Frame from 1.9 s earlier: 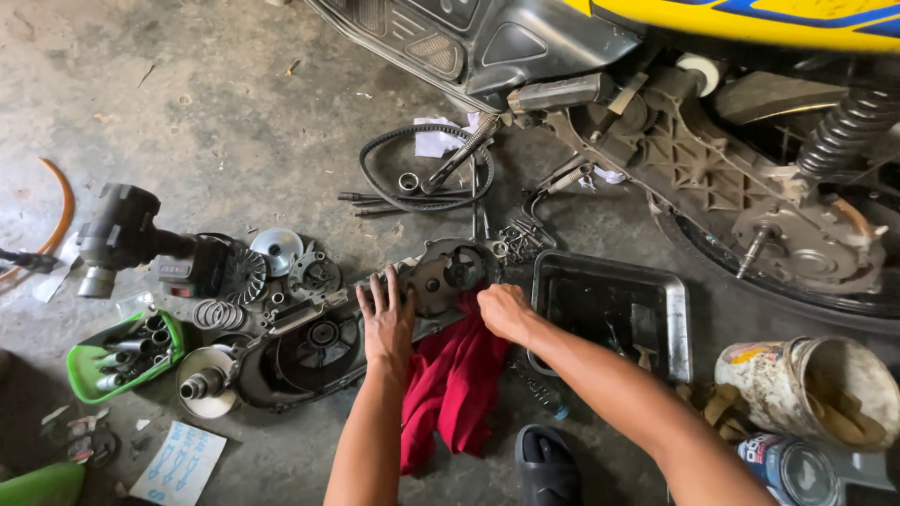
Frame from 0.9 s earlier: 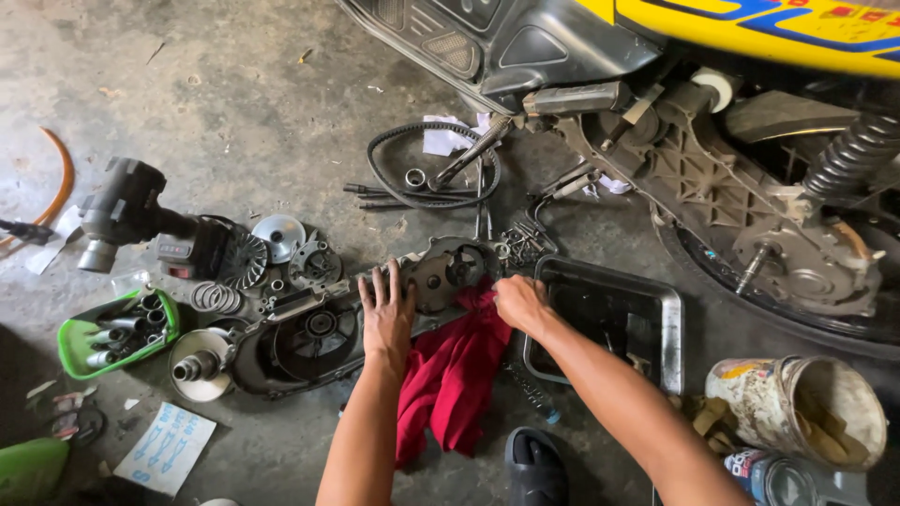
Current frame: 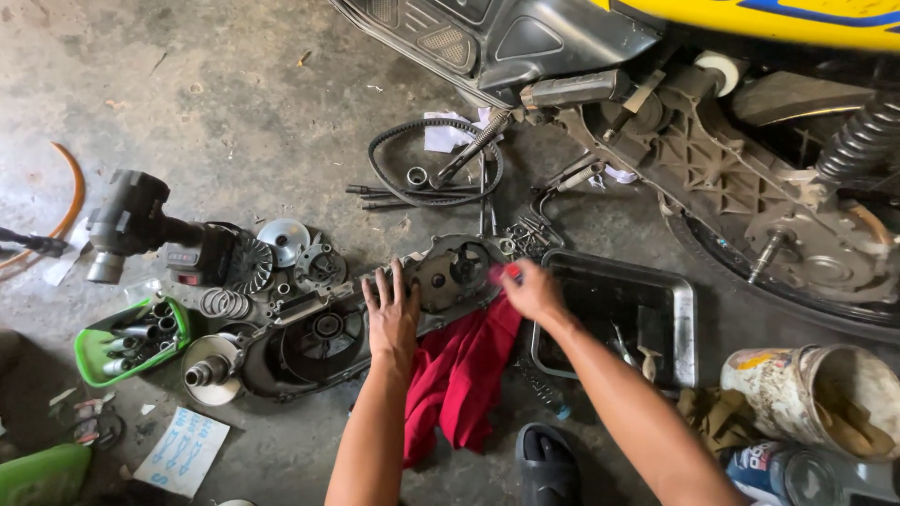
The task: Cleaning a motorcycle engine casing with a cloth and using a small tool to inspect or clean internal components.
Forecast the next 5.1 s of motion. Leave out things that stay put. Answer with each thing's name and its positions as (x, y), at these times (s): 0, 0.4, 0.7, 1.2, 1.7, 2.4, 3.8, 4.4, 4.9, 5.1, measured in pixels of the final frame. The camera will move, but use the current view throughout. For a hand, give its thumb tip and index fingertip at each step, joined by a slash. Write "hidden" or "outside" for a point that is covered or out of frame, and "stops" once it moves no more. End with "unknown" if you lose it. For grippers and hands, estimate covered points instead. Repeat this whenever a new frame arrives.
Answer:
red cloth: (457, 367) (465, 362) (464, 364) (460, 372) (455, 376) (455, 376) (467, 378) (491, 367) (443, 395) (450, 398)
long metal engine casing cover: (370, 320) (372, 318) (373, 318) (373, 319) (371, 320) (374, 319) (393, 317) stops
screwdriver with purple and red handle: (512, 271) (537, 260) (536, 259) (485, 289) (460, 313) (456, 317) (484, 287) (499, 298) (454, 313) (463, 302)
left hand: (406, 312)/(416, 286) (407, 312)/(417, 283) (406, 311)/(417, 283) (406, 313)/(417, 285) (404, 312)/(417, 284) (404, 312)/(419, 283) (372, 348)/(361, 322) (464, 296)/(473, 299) (339, 335)/(338, 342) (358, 341)/(352, 342)
right hand: (503, 281)/(507, 276) (534, 263)/(544, 265) (526, 262)/(537, 262) (479, 301)/(483, 283) (465, 328)/(467, 313) (467, 327)/(467, 318) (490, 302)/(487, 287) (476, 306)/(487, 302) (445, 325)/(447, 323) (459, 319)/(461, 308)

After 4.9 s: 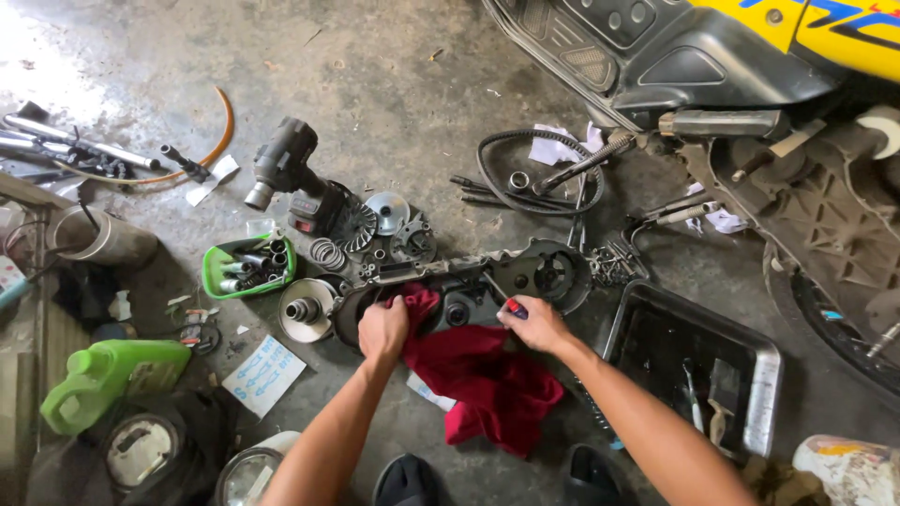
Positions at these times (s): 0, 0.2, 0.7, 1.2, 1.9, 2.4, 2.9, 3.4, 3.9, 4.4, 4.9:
screwdriver with purple and red handle: (512, 305) (521, 299) (517, 302) (514, 305) (489, 276) (474, 292) (465, 292) (458, 318) (430, 294) (435, 297) (443, 290)
left hand: (402, 299)/(398, 306) (416, 309)/(410, 309) (448, 301)/(434, 288) (457, 307)/(448, 296) (448, 303)/(446, 296) (450, 306)/(443, 296) (450, 306)/(440, 297) (442, 309)/(434, 293) (438, 314)/(437, 294) (436, 311)/(434, 287) (431, 310)/(430, 286)
right hand: (501, 315)/(502, 314) (514, 314)/(517, 304) (520, 317)/(519, 299) (515, 320)/(516, 300) (497, 290)/(494, 276) (467, 297)/(466, 287) (459, 296)/(456, 287) (452, 314)/(447, 304) (432, 296)/(439, 294) (436, 293)/(442, 294) (442, 293)/(441, 292)

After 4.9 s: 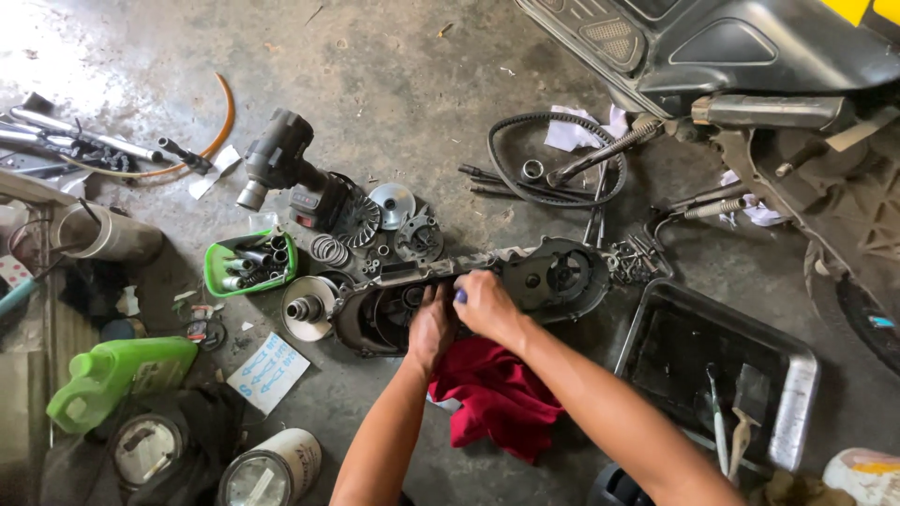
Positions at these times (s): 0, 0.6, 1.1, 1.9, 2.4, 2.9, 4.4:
screwdriver with purple and red handle: (461, 295) (449, 295) (530, 296) (507, 325) (507, 309) (500, 294) (532, 287)
left hand: (448, 313)/(447, 288) (445, 311)/(442, 286) (458, 313)/(444, 295) (469, 311)/(467, 289) (471, 313)/(458, 280) (472, 308)/(465, 295) (470, 305)/(462, 289)
right hand: (460, 299)/(459, 297) (447, 296)/(455, 297) (521, 294)/(523, 286) (500, 329)/(497, 314) (496, 308)/(493, 299) (485, 296)/(486, 289) (518, 287)/(519, 277)

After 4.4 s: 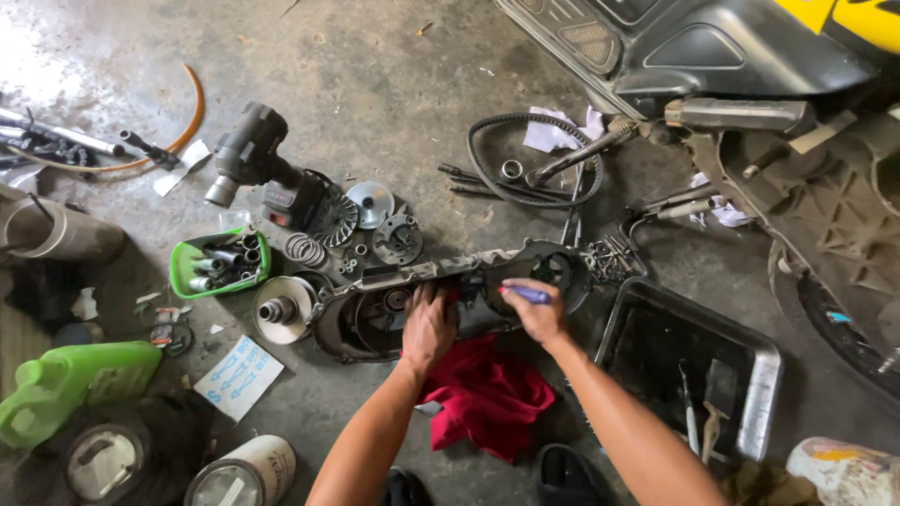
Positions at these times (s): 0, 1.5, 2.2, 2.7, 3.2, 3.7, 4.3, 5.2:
screwdriver with purple and red handle: (516, 291) (492, 291) (483, 272) (480, 273) (515, 263) (512, 268) (498, 255) (494, 245)
left hand: (455, 310)/(446, 295) (460, 312)/(463, 285) (465, 311)/(464, 283) (465, 314)/(462, 287) (444, 306)/(435, 304) (454, 298)/(449, 285) (446, 280)/(451, 276) (455, 284)/(460, 274)
right hand: (503, 292)/(503, 282) (484, 294)/(479, 284) (474, 280)/(469, 273) (472, 282)/(466, 275) (504, 271)/(502, 262) (502, 274)/(501, 266) (479, 260)/(483, 255) (472, 248)/(481, 255)

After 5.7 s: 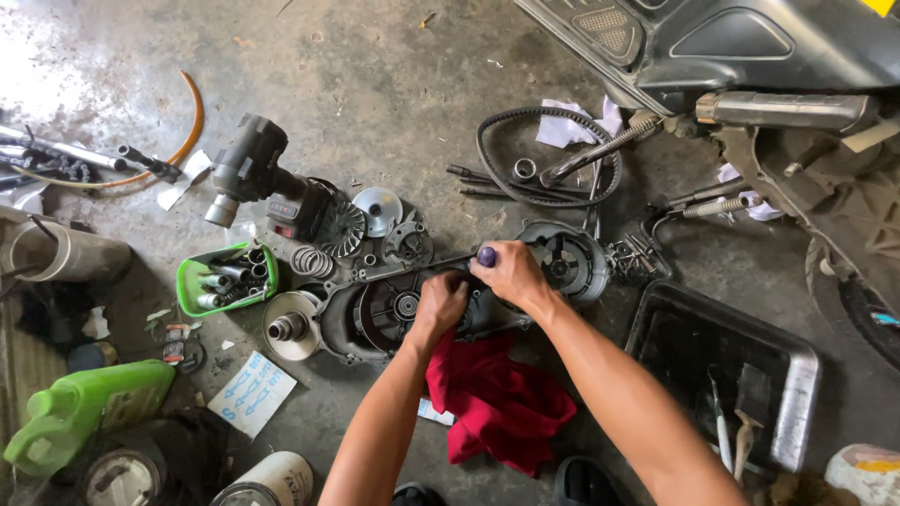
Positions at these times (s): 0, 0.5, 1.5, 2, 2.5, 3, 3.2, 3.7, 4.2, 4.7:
long metal engine casing cover: (458, 292) (454, 294) (458, 292) (456, 293) (454, 289) (455, 293) (452, 295) (455, 310) stops
screwdriver with purple and red handle: (485, 259) (488, 256) (480, 262) (478, 263) (475, 271) (480, 267) (517, 266) (542, 300) (538, 301) (534, 301)
left hand: (465, 284)/(469, 275) (464, 289)/(465, 276) (465, 294)/(465, 276) (463, 294)/(464, 277) (459, 292)/(463, 276) (458, 294)/(466, 281) (452, 291)/(458, 289) (432, 313)/(429, 313) (451, 300)/(439, 307) (461, 287)/(457, 295)
right hand: (473, 264)/(482, 267) (471, 263)/(479, 265) (469, 268)/(476, 272) (464, 269)/(471, 273) (463, 274)/(468, 274) (468, 271)/(471, 271) (511, 252)/(512, 259) (538, 286)/(541, 296) (535, 287)/(537, 299) (527, 286)/(531, 297)

